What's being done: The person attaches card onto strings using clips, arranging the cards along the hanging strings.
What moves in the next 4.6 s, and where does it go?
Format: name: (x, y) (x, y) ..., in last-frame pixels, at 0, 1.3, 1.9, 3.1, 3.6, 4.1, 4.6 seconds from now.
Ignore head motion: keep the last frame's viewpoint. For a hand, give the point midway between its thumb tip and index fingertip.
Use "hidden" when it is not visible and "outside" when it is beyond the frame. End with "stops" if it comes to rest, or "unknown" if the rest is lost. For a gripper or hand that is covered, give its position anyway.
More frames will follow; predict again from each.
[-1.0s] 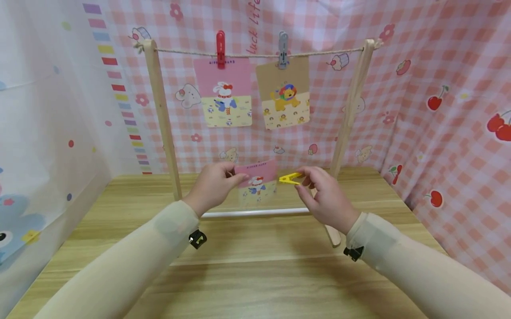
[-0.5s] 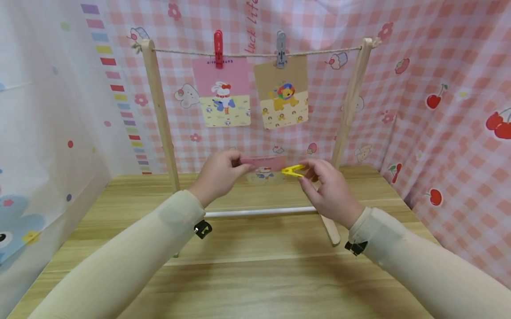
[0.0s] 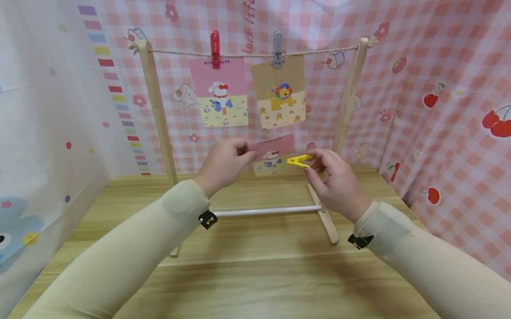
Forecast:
pink and yellow rabbit card: (272, 155) (292, 133) (301, 122) (319, 99) (323, 92) (323, 87) (323, 86)
yellow clothespin: (299, 160) (318, 129) (329, 114) (347, 80) (349, 68) (349, 56) (349, 50)
left hand: (257, 156) (274, 133) (284, 122) (301, 100) (308, 90) (309, 83) (309, 79)
right hand: (302, 163) (322, 132) (332, 117) (351, 82) (353, 70) (355, 58) (355, 50)

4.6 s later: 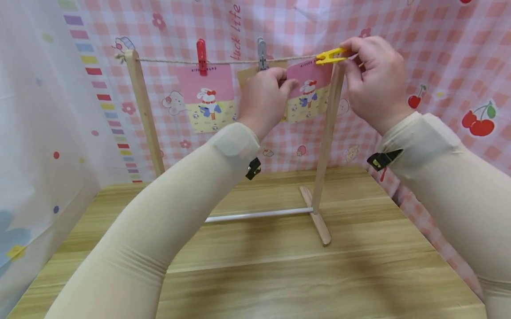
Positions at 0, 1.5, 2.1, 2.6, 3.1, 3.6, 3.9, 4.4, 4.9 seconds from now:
yellow clothespin: (331, 57) (325, 55) (321, 60) (320, 62) (320, 62) (321, 61) (320, 60) (321, 57) (319, 53)
right hand: (336, 56) (326, 53) (320, 58) (321, 57) (322, 56) (321, 52) (321, 51) stops

